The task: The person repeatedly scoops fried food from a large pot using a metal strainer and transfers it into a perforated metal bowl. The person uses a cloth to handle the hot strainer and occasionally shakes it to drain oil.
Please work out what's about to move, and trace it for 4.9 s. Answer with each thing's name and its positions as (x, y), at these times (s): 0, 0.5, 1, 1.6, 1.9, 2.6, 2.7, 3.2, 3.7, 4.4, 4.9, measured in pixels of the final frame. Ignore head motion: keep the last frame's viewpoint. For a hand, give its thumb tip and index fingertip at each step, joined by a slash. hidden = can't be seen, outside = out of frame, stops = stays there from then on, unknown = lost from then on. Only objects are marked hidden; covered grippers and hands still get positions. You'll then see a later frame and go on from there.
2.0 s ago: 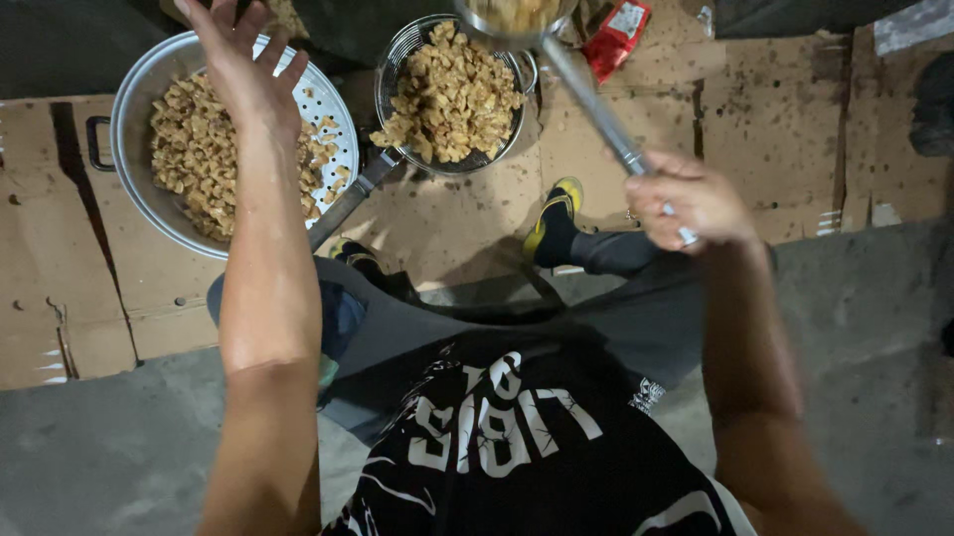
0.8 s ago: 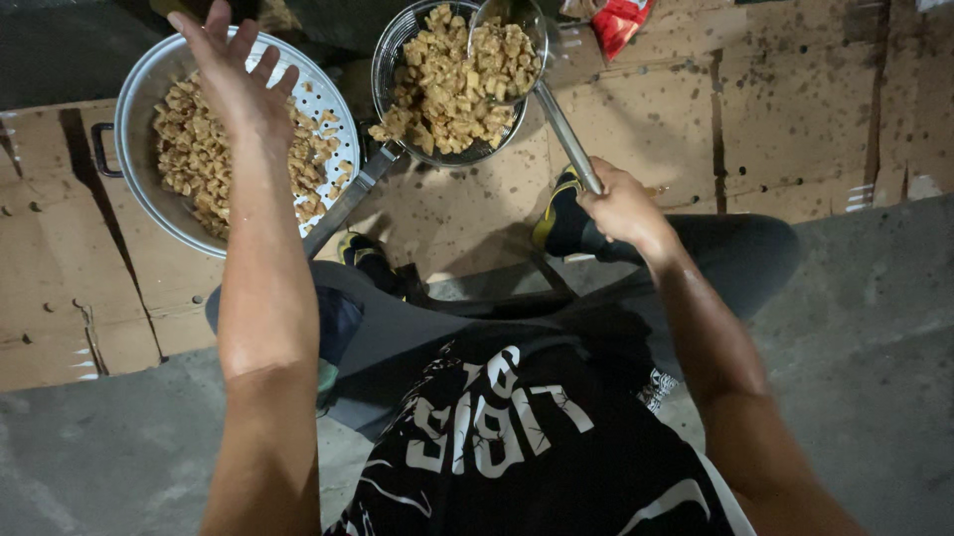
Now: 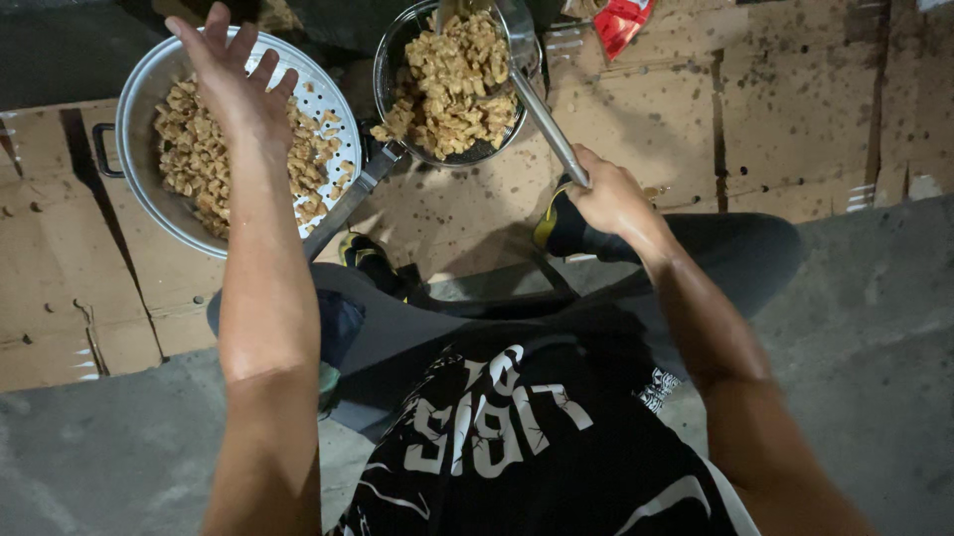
long-handled metal ladle: (514, 70) (502, 62) (494, 62) (511, 49) (529, 49) hidden hidden hidden hidden hidden outside
left hand: (177, 38)/(216, 11) (174, 44)/(214, 15) (188, 44)/(223, 16) (183, 42)/(223, 14) (186, 43)/(224, 13) (243, 24)/(248, 30) (257, 28)/(258, 33) (267, 2)/(286, 19) (282, 96)/(277, 95) (354, 201)/(309, 172) (369, 199)/(340, 205)
right hand: (574, 193)/(572, 145) (581, 189)/(574, 141) (582, 190)/(573, 135) (584, 180)/(584, 128) (591, 189)/(596, 134) outside outside outside (493, 81)/(490, 67) (389, 124)/(360, 153) (355, 121)/(352, 148)

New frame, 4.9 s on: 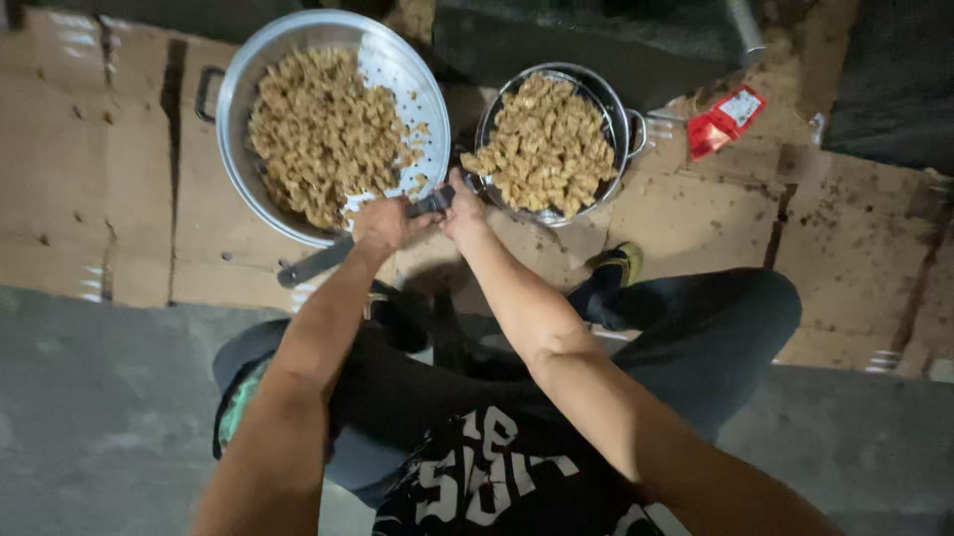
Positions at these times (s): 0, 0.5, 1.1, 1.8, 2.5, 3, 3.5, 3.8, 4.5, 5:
wire mesh strainer with dark handle: (538, 146) (541, 142) (542, 131) (539, 139) (539, 137) (538, 131) (538, 124) (530, 124) (537, 132) (538, 130)
left hand: (436, 224)/(404, 219) (441, 235)/(409, 222) (434, 229)/(396, 224) (435, 230)/(394, 226) (436, 231)/(398, 228) (438, 238)/(399, 238) (437, 242)/(401, 237) (433, 240)/(395, 241) (440, 246)/(398, 248) (430, 258)/(403, 247)
right hand: (452, 151)/(440, 173) (450, 161)/(445, 173) (438, 150)/(428, 166) (429, 157)/(413, 168) (432, 153)/(421, 168) (434, 159)/(425, 178) (435, 161)/(425, 178) (429, 162)/(421, 184) (438, 171)/(436, 191) (445, 173)/(441, 189)

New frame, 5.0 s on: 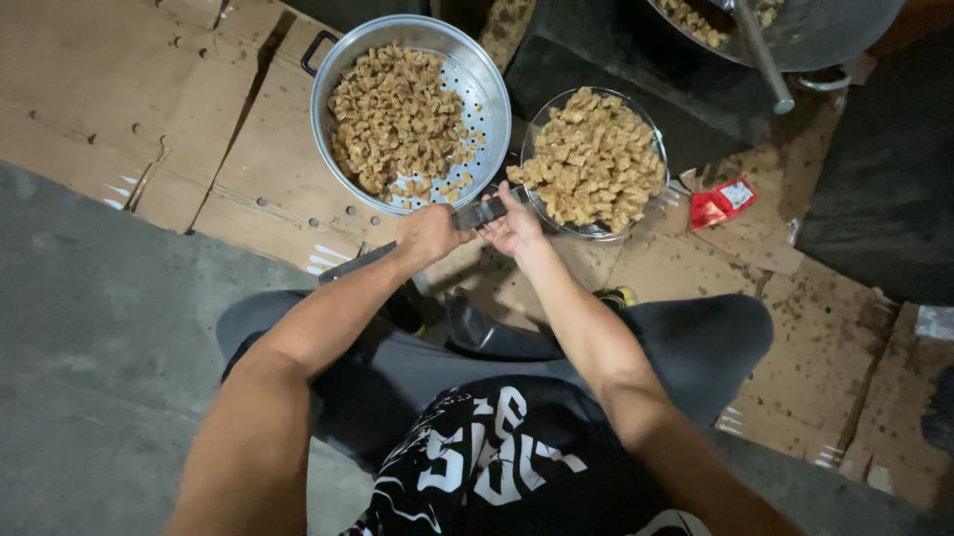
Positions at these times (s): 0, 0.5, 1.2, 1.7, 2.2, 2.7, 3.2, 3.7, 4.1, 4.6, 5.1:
long-handled metal ladle: (747, 24) (747, 24) hidden hidden hidden outside outside outside outside outside outside
wire mesh strainer with dark handle: (583, 162) (522, 133) (441, 115) (487, 111) (578, 188) (592, 172) stops
left hand: (472, 239)/(447, 226) (418, 236)/(399, 231) (371, 226)/(364, 239) (382, 222)/(371, 231) (452, 221)/(433, 203) (446, 198)/(442, 187) (492, 79)/(486, 76) (519, 63)/(512, 59) (530, 71)/(522, 67) (544, 65)/(536, 64) (536, 54)/(528, 51)
right hand: (503, 171)/(493, 185) (426, 169)/(425, 179) (368, 170)/(392, 199) (401, 155)/(411, 175) (488, 215)/(479, 230) (749, 75)/(776, 51) outside (792, 54)/outside (833, 51)/(844, 49) (735, 66)/(722, 71) (701, 10)/(696, 28)

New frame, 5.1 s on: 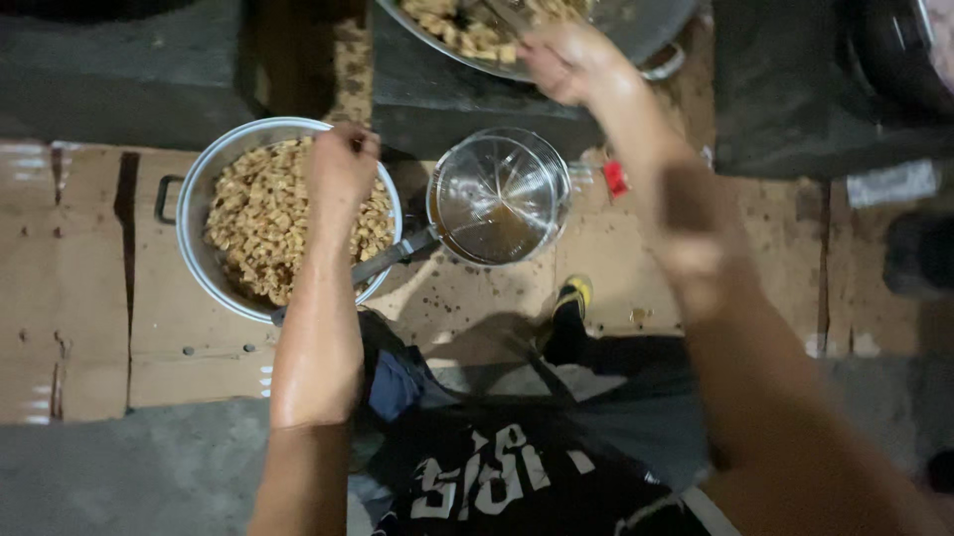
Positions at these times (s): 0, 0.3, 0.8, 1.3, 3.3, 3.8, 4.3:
long-handled metal ladle: (496, 12) (493, 4) (624, 119) (570, 205) outside (520, 9) (524, 20)
left hand: (374, 137)/(366, 133) (378, 137)/(369, 139) (371, 132)/(359, 136) (372, 182)/(365, 181) (392, 217)/(384, 208) (385, 208)/(380, 202) (356, 131)/(347, 123)
right hand: (519, 29)/(522, 49) (542, 34)/(524, 48) (645, 155)/(615, 145) (626, 319)/(599, 299) (576, 21)/outside (637, 30)/(642, 25) (538, 58)/(539, 65)

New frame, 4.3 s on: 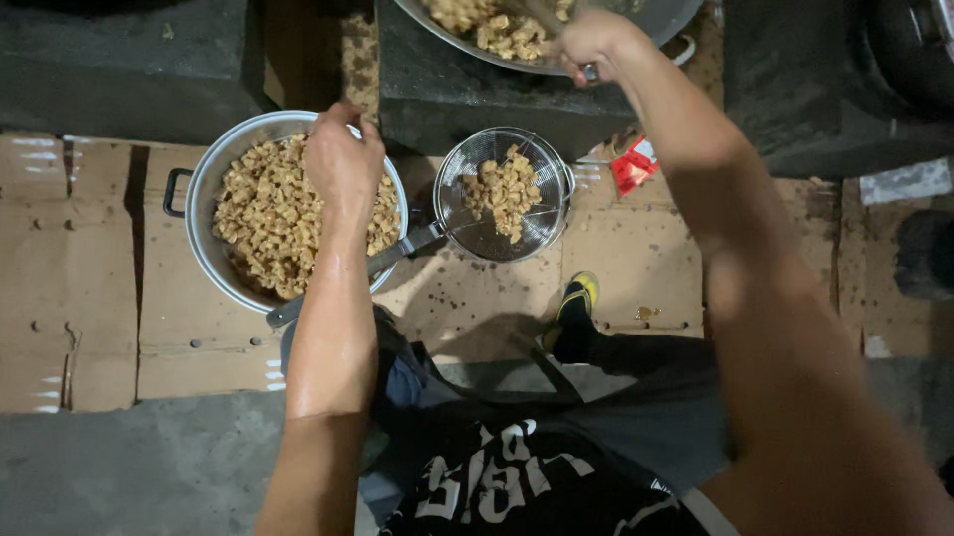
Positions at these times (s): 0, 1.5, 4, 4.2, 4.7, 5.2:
long-handled metal ladle: (534, 9) (565, 211) hidden outside outside outside
left hand: (364, 120)/(355, 113) (368, 142)/(351, 123) (370, 112)/(358, 91) (369, 120)/(357, 99) (366, 120)/(351, 97) (364, 113)/(349, 87)
right hand: (547, 48)/(548, 56) (588, 303)/(585, 293) unknown

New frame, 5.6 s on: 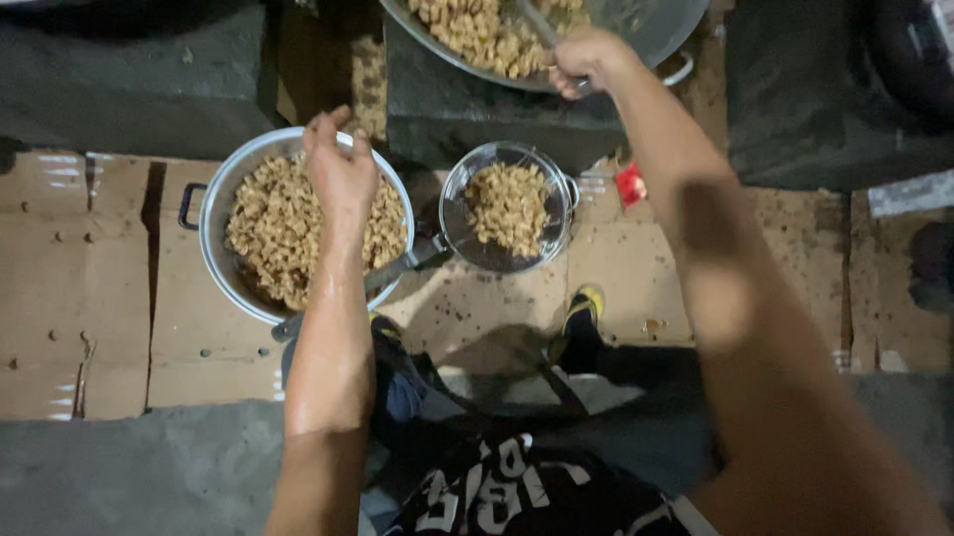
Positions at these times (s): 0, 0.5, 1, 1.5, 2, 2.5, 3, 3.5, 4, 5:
long-handled metal ladle: (529, 15) (541, 21) (553, 26) (524, 26) (578, 92) (650, 181) (591, 236) (582, 229) (558, 230) (585, 207)
right hand: (546, 51)/(550, 66) (647, 15)/(654, 16) (559, 65)/(565, 80) (514, 47)/(517, 58) unknown

